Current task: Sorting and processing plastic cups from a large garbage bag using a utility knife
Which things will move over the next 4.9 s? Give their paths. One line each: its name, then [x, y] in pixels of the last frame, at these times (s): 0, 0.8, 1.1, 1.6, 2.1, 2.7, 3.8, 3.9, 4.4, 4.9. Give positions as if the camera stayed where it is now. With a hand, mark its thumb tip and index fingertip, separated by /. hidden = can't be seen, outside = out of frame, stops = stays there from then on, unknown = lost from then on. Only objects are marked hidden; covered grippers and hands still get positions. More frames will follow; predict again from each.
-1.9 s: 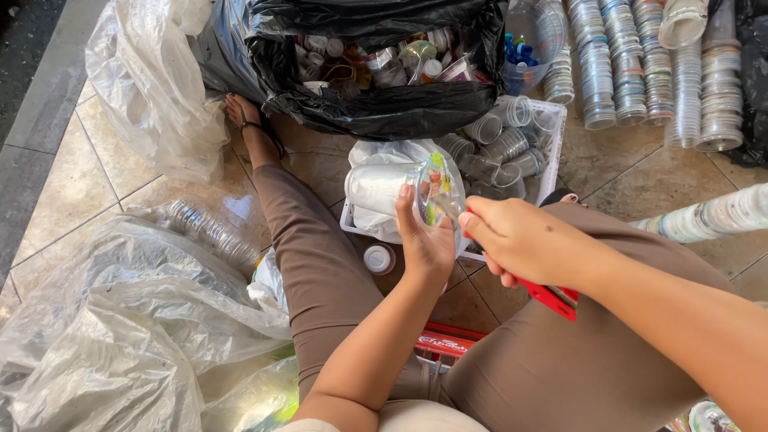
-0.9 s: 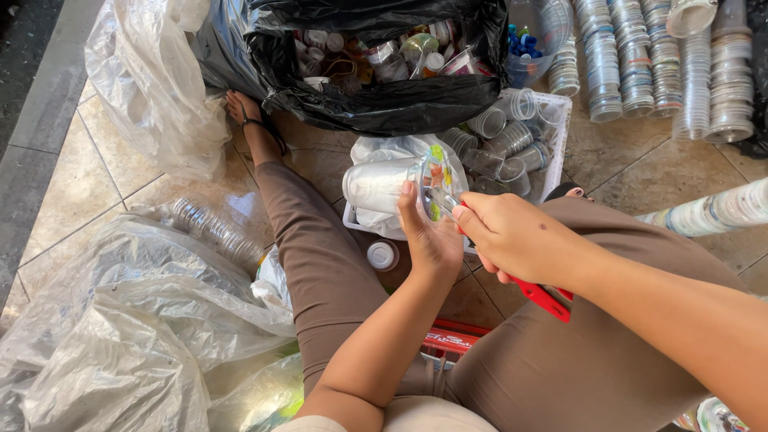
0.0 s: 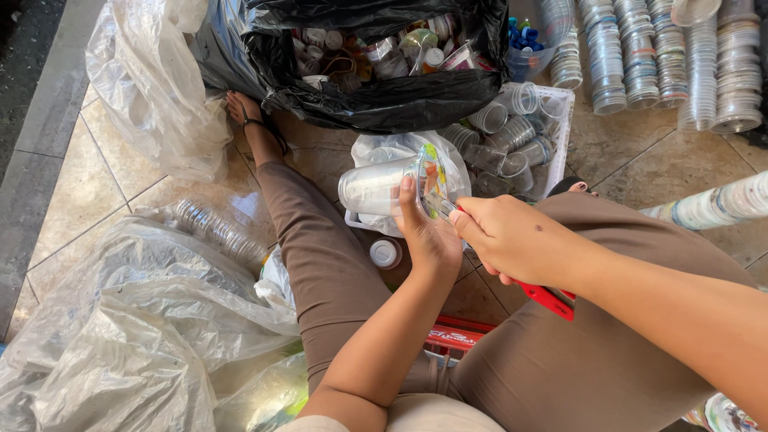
clear plastic cup: [394, 190] [401, 192] [407, 190] [403, 182] [410, 182] [418, 188] [423, 176] [438, 186] [463, 182] [479, 176]
red utility knife: [506, 262] [502, 257] [494, 250] [512, 233] [498, 240] [499, 245] [520, 196] [509, 202] [513, 200] [515, 187]
colorful printed seal film: [432, 182] [435, 187] [439, 186] [417, 180] [424, 183] [429, 187] [425, 172] [440, 181] [468, 173] [487, 162]
left hand: [407, 178]/[405, 178] [409, 169]/[420, 174] [409, 168]/[428, 175] [379, 160]/[409, 164] [381, 164]/[412, 171] [391, 180]/[422, 180] [388, 168]/[425, 168] [403, 171]/[445, 172] [434, 171]/[475, 179] [459, 198]/[447, 209]
right hand: [464, 218]/[474, 249] [456, 219]/[473, 243] [455, 229]/[470, 242] [475, 221]/[479, 221] [459, 232]/[463, 220] [458, 239]/[461, 226] [477, 206]/[481, 176] [474, 215]/[463, 185] [484, 206]/[501, 202] [489, 189]/[517, 191]

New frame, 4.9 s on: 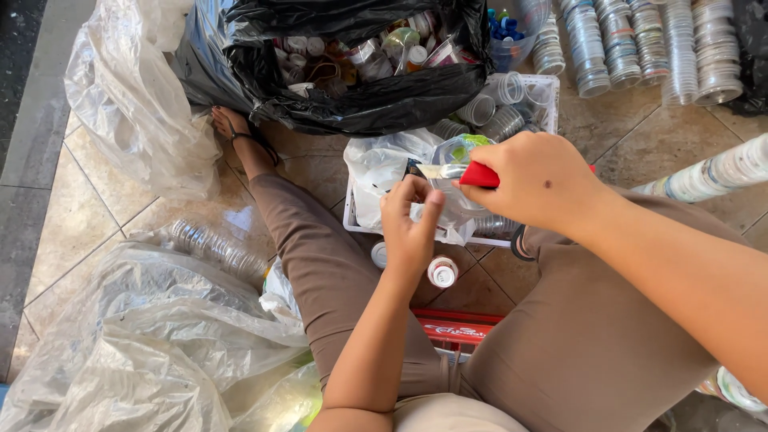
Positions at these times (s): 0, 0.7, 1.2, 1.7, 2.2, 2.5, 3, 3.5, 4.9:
clear plastic cup: [461, 168] [477, 198] [459, 166] [451, 169] [450, 163] [443, 173] [454, 206] [370, 200] [405, 158]
red utility knife: [498, 176] [506, 185] [568, 96] [534, 129] [497, 169] [507, 158] [534, 132] [505, 139] [480, 163]
colorful printed seal film: [468, 154] [482, 147] [493, 143] [467, 152] [470, 146] [467, 168] [503, 171] hidden hidden
left hand: [443, 193]/[433, 204] [473, 207]/[462, 229] [432, 194]/[425, 213] [435, 189]/[431, 214] [449, 188]/[422, 181] [423, 197]/[412, 158] [428, 217]/[438, 179] [361, 215]/[351, 187] [383, 186]/[374, 147]
right hand: [472, 181]/[500, 180] [480, 188]/[502, 195] [530, 105]/[542, 114] [484, 168]/[508, 137] [468, 189]/[487, 182] [489, 179]/[499, 176] [515, 151]/[534, 145] [503, 163]/[504, 154] [443, 158]/[449, 154]

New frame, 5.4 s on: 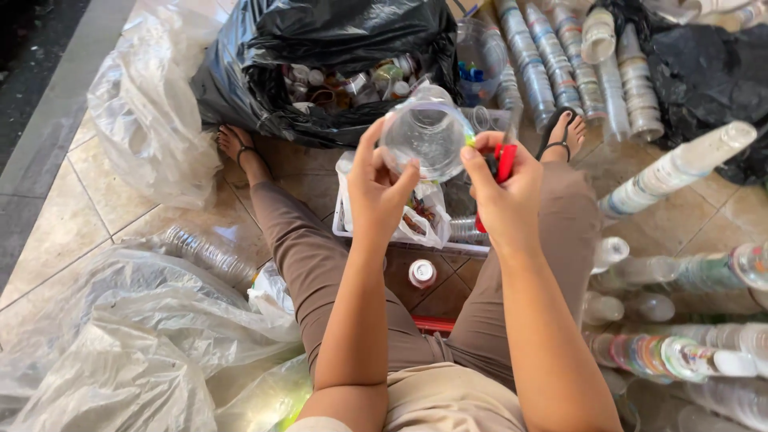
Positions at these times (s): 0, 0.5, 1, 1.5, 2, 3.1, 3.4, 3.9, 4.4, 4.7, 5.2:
clear plastic cup: [427, 136] [486, 128] [453, 149] [407, 159] [424, 174] [385, 174] [389, 174] [414, 180] [432, 196] [436, 199] [442, 191]
red utility knife: [500, 168] [543, 164] [514, 163] [453, 192] [441, 201] [463, 226] [467, 225] [478, 197] [489, 189] [491, 189] [486, 208]
left hand: [414, 166]/[388, 120] [458, 160]/[459, 110] [411, 142]/[428, 142] [399, 151]/[426, 154] [408, 159]/[431, 171] [353, 161]/[383, 176] [359, 160]/[388, 170] [394, 154]/[410, 169] [444, 179]/[448, 175] [450, 179]/[451, 178] [436, 165]/[440, 164]
right hand: [468, 153]/[476, 151] [521, 140]/[524, 141] [492, 148]/[493, 146] [421, 191]/[424, 186] [421, 200]/[419, 190] [451, 206]/[448, 206] [454, 208]/[452, 201] [451, 186]/[451, 177] [451, 190]/[454, 186] [451, 191]/[456, 188] [474, 183]/[474, 191]

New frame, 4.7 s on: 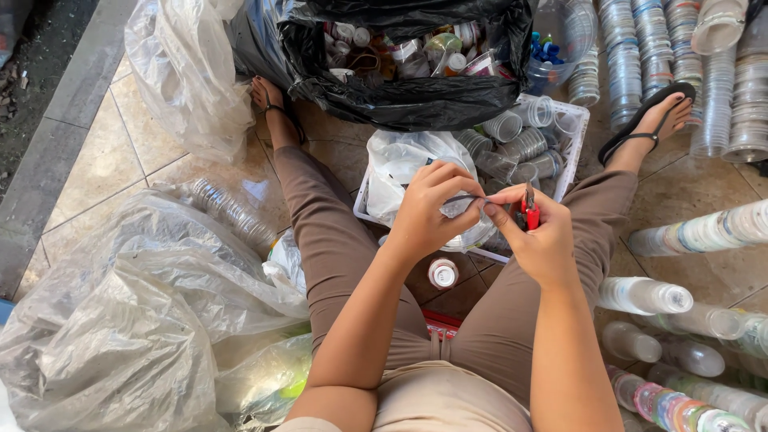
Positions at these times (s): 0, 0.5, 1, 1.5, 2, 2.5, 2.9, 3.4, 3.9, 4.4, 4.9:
clear plastic cup: [462, 216] [470, 210] [457, 210] [454, 209] [434, 192] [468, 229] [460, 211] [472, 181] [440, 146] [442, 148] [428, 142]
red utility knife: [530, 214] [520, 236] [521, 235] [508, 244] [482, 244] [575, 217] [525, 228] [536, 224] [516, 259] [515, 261] [506, 261]
left hand: [482, 197]/[483, 196] [468, 178]/[473, 179] [464, 178]/[474, 180] [464, 176]/[473, 184] [449, 173]/[461, 179] [467, 204]/[472, 203] [476, 199]/[478, 201] [435, 159]/[486, 183] [419, 167]/[424, 127] [426, 171]/[415, 121] [420, 166]/[396, 120]
right hand: [482, 208]/[489, 204] [511, 205]/[510, 212] [507, 219]/[502, 228] [500, 219]/[492, 225] [482, 213]/[474, 217] [594, 178]/[582, 180] [499, 210]/[500, 208] [509, 208]/[509, 214] [524, 208]/[511, 210] [517, 212]/[495, 214] [509, 215]/[489, 218]

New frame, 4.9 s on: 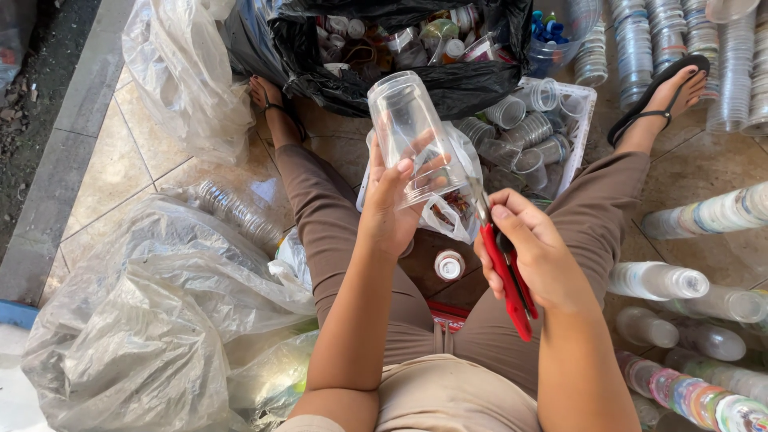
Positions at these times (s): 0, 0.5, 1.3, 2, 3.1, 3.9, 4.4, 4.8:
clear plastic cup: [415, 138] [418, 141] [419, 139] [421, 141] [423, 150] [425, 147] [417, 145] [434, 151]
red utility knife: [499, 257] [504, 256] [513, 258] [510, 258] [513, 258] [515, 260] [512, 256] [516, 253]
left hand: [406, 163]/[382, 117] [408, 167]/[386, 116] [411, 165]/[384, 115] [418, 169]/[385, 113] [420, 174]/[381, 121] [429, 174]/[384, 117] [424, 167]/[374, 120] [438, 169]/[383, 124]
right hand: [500, 209]/[481, 213] [506, 206]/[485, 210] [512, 204]/[492, 208] [509, 206]/[485, 210] [512, 205]/[494, 209] [514, 206]/[492, 211] [510, 204]/[490, 208] [514, 201]/[494, 206]

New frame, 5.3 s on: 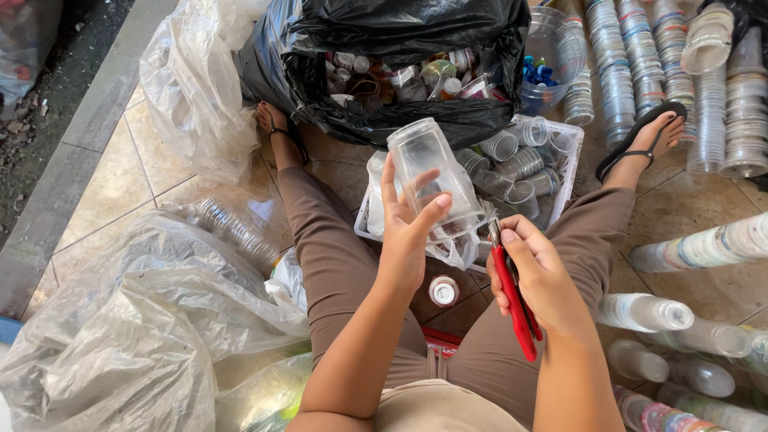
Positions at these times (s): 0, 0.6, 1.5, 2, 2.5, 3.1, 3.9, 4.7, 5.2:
clear plastic cup: [433, 180] [430, 179] [418, 174] [429, 178] [432, 181] [431, 180] [439, 177] stops
left hand: [446, 197]/[387, 155] [455, 197]/[405, 163] [438, 190]/[399, 163] [454, 196]/[403, 161] [457, 196]/[402, 162] [454, 189]/[398, 163] [438, 191]/[403, 156] [449, 196]/[383, 149] [452, 195]/[380, 153]
right hand: [508, 233]/[489, 237] [494, 243]/[478, 246] [509, 231]/[495, 237] [506, 232]/[487, 240] [504, 234]/[486, 240] [503, 236]/[486, 242] [517, 235]/[495, 241] stops

